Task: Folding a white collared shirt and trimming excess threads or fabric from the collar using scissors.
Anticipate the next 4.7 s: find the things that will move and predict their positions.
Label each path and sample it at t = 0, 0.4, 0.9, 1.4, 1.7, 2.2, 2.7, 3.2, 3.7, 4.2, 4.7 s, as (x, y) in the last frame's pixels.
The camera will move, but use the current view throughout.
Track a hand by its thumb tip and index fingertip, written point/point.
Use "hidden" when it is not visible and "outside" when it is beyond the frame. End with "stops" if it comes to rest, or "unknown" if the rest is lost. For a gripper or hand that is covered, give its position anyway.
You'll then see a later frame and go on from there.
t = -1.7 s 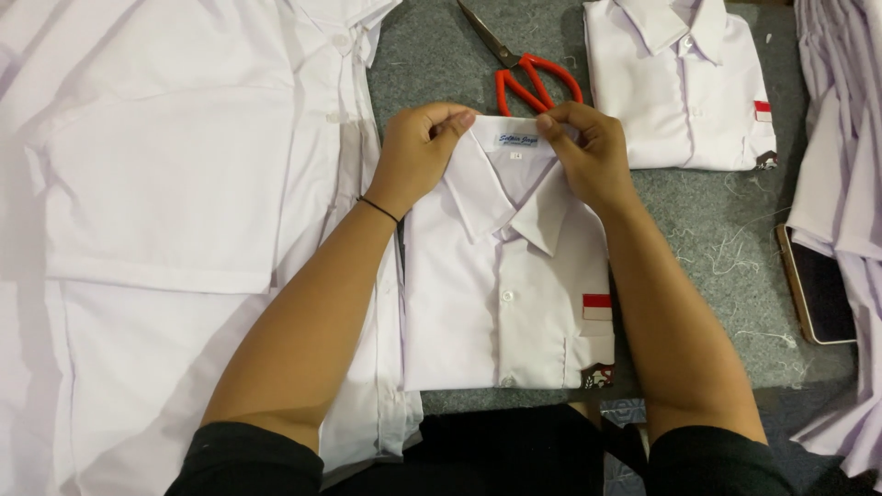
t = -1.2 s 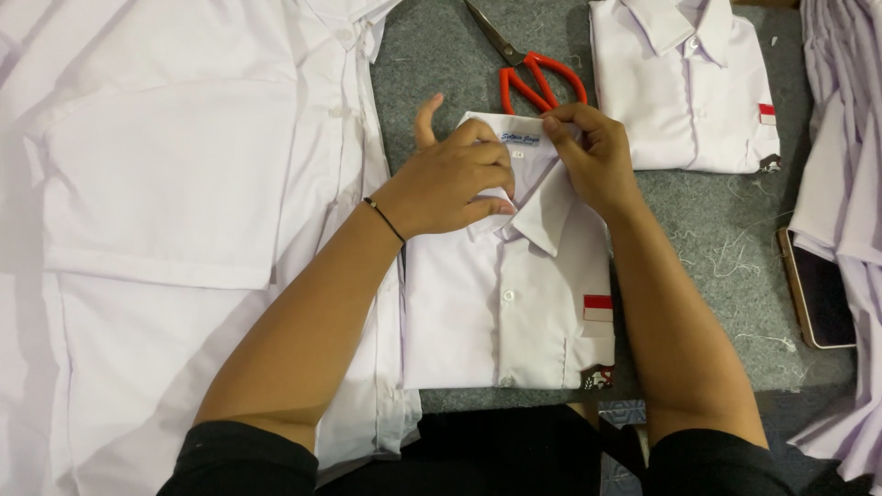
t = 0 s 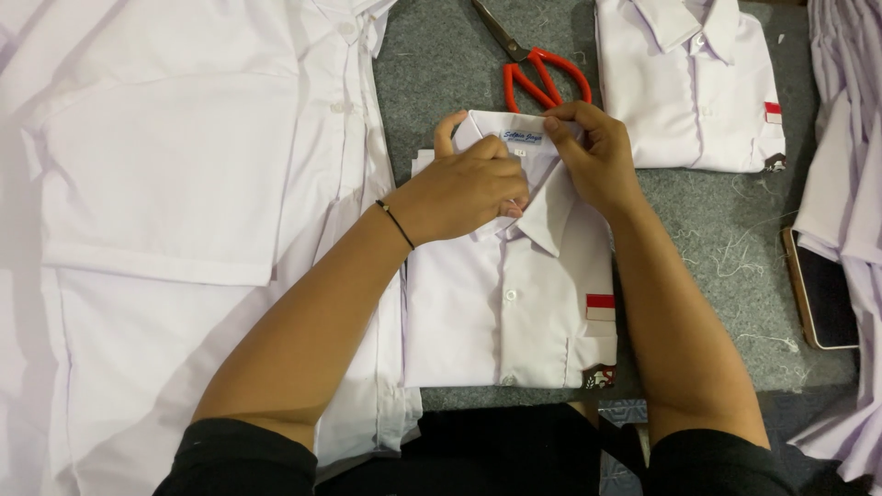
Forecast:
left hand: (527, 215)/(511, 201) (527, 220)/(515, 208) (531, 214)/(518, 209) (483, 150)/(487, 163) (491, 163)/(488, 178) (486, 136)/(473, 144) (478, 128)/(476, 105) (521, 185)/(504, 130) (515, 191)/(505, 130) (524, 208)/(530, 147) (512, 181)/(477, 114)
right hand: (549, 120)/(542, 119) (550, 120)/(543, 119) (548, 122)/(540, 122) (533, 144)/(542, 148) (498, 204)/(509, 204) (499, 204)/(521, 221) (533, 166)/(538, 158) (519, 211)/(538, 117) (515, 209)/(538, 122) (536, 169)/(542, 101) (549, 147)/(561, 94)

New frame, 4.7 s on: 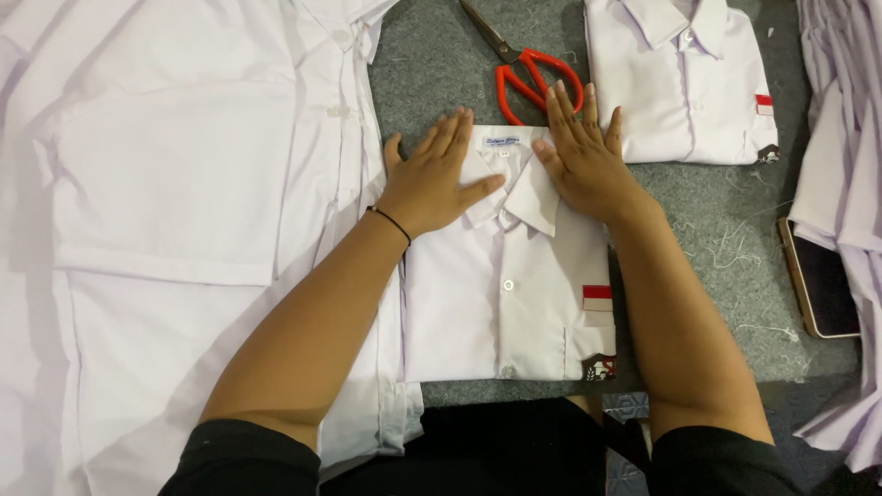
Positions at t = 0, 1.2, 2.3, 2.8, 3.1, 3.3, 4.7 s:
folded white collared shirt: (507, 260) (509, 256) (510, 258) (507, 261) (510, 267) (518, 272) (625, 183)
left hand: (502, 175)/(467, 112) (550, 298)/(534, 213) (505, 201)/(461, 115) (507, 221)/(471, 143) (499, 370)/(488, 297) (497, 435)/(481, 357) (539, 197)/(508, 135)
right hand: (538, 141)/(549, 90) (499, 176)/(486, 123) (488, 194)/(506, 109) (508, 212)/(532, 148) (513, 362)/(526, 291) (529, 409)/(543, 345) (741, 196)/(726, 197)

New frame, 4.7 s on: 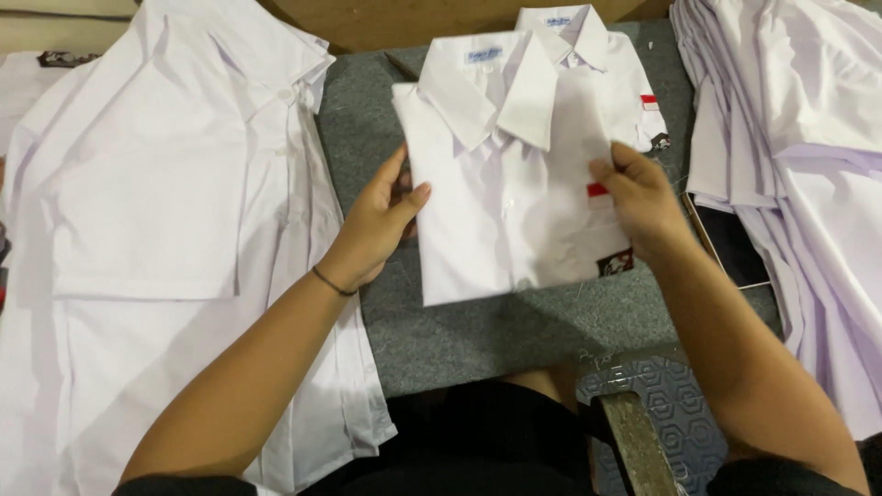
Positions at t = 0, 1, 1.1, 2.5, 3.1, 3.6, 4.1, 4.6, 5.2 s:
folded white collared shirt: (513, 172) (577, 85) stops
unfolded white collared shirt: (172, 255) (172, 255) (172, 255) (172, 255) (172, 255) (172, 255) (216, 242) (214, 242) (170, 248)
left hand: (427, 186)/(406, 146) (524, 70)/(515, 39) (524, 72)/(516, 39) (592, 180)/(590, 126) (488, 310)/(498, 273) (333, 274)/(335, 252) (149, 86)/(103, 45) (116, 60)/(118, 55) outside
right hand: (594, 167)/(585, 170) (654, 64)/(662, 72) (654, 60)/(659, 73) (550, 59)/(550, 28) (487, 248)/(483, 205) (366, 258)/(363, 241) (275, 101)/(289, 94) (271, 100)/(285, 101) (249, 109)/(252, 92)

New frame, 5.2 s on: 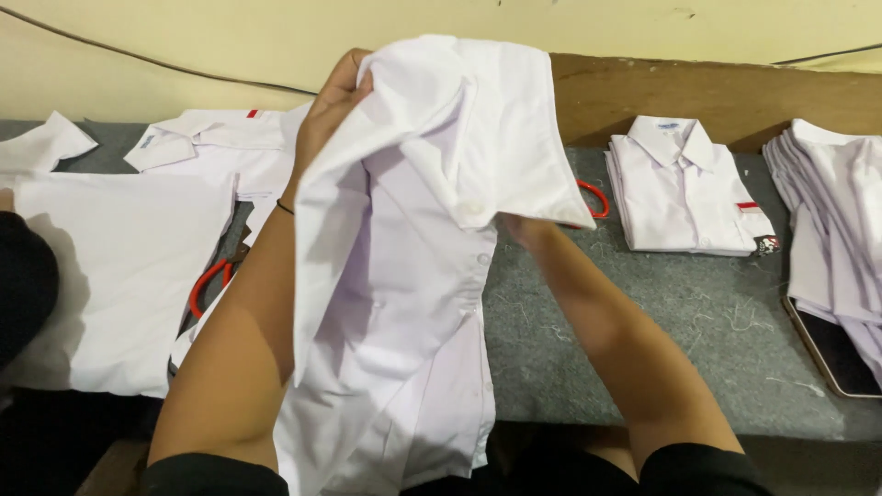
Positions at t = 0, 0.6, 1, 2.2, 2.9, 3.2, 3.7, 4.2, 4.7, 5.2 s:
unfolded white collared shirt: (407, 248) (476, 229) (539, 247) (556, 335) (584, 280) (526, 347) (509, 353) (507, 373) (507, 357) (501, 354)
left hand: (377, 80)/(379, 86) (519, 140)/(522, 140) (518, 201)/(522, 199) (510, 240)/(500, 237) (416, 170)/(424, 183) (411, 258)/(410, 229) (483, 452)/(490, 455) (586, 288)/(583, 256) (551, 227)/(535, 230) (543, 236)/(551, 219)
right hand: (489, 167)/(477, 158) (629, 313)/(623, 303) (749, 387)/(734, 284) (698, 291)/(701, 290) (850, 151)/(876, 152) (684, 267)/(684, 258) (689, 298)/(696, 275) (667, 284)/(660, 290) (645, 263)/(647, 273) (600, 251)/(609, 240)

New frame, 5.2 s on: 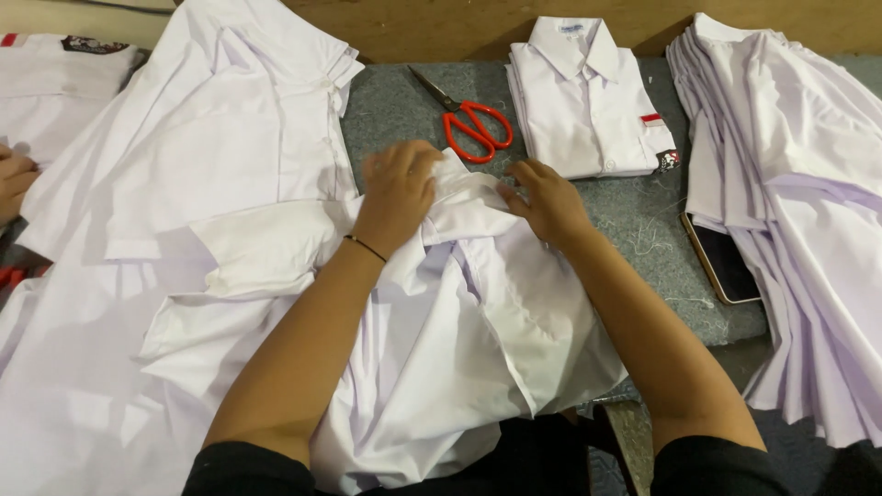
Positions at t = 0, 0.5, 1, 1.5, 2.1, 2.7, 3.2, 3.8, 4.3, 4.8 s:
red-handled scissors: (458, 109) (458, 109) (458, 109) (458, 109) (458, 104) (504, 93) (591, 116) (546, 141) (551, 178) (556, 180)
unfolded white collared shirt: (413, 310) (409, 311) (408, 306) (413, 302) (415, 302) (423, 302) (428, 302) (425, 288) (426, 284) (426, 280)
left hand: (432, 180)/(439, 157) (478, 228)/(483, 216) (479, 185)/(479, 189) (484, 187)/(481, 180) (482, 181)/(482, 178) (485, 184)/(480, 180) (480, 168)/(475, 167) (422, 141)/(427, 137) (472, 174)/(472, 156) (470, 158)/(471, 165)
right hand: (500, 189)/(510, 174) (483, 187)/(482, 179) (490, 177)/(491, 166) (492, 172)/(493, 170) (469, 142)/(488, 124) (502, 127)/(502, 121) (605, 117)/(555, 138) (524, 176)/(555, 146) (556, 201)/(564, 170) (555, 194)/(570, 171)

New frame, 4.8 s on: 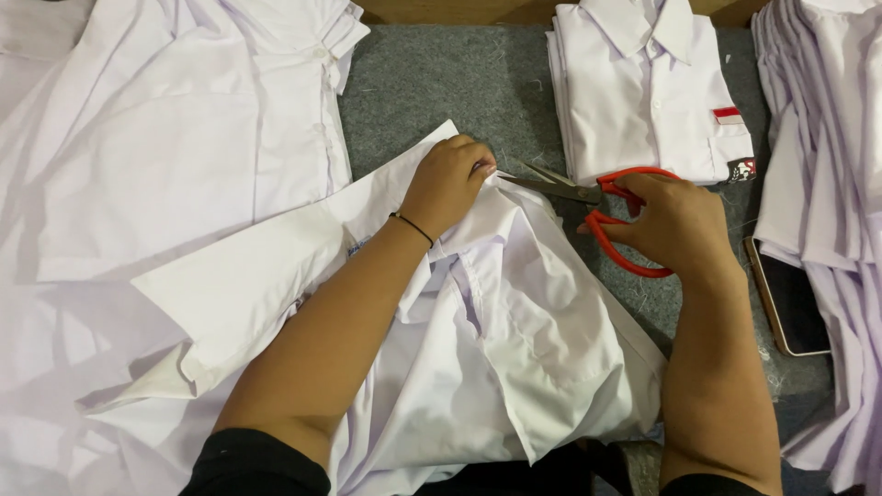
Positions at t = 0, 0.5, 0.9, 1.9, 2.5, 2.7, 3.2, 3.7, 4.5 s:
red-handled scissors: (594, 196) (585, 199) (585, 199) (582, 200) (611, 161) (614, 157) (606, 167) (600, 179) (591, 192)
left hand: (490, 165)/(491, 173) (485, 160)/(486, 171) (475, 166)/(487, 171) (466, 167)/(486, 171) (471, 132)/(466, 150) (477, 154)/(485, 149) (491, 166)/(491, 170) (485, 156)/(487, 165) (476, 153)/(490, 166)
right hand: (592, 219)/(615, 189) (590, 222)/(619, 210) (588, 223)/(618, 204) (585, 224)/(620, 211) (605, 185)/(634, 174) (606, 180)/(634, 173) (605, 213)/(627, 176) (579, 229)/(621, 188) (591, 218)/(616, 192)

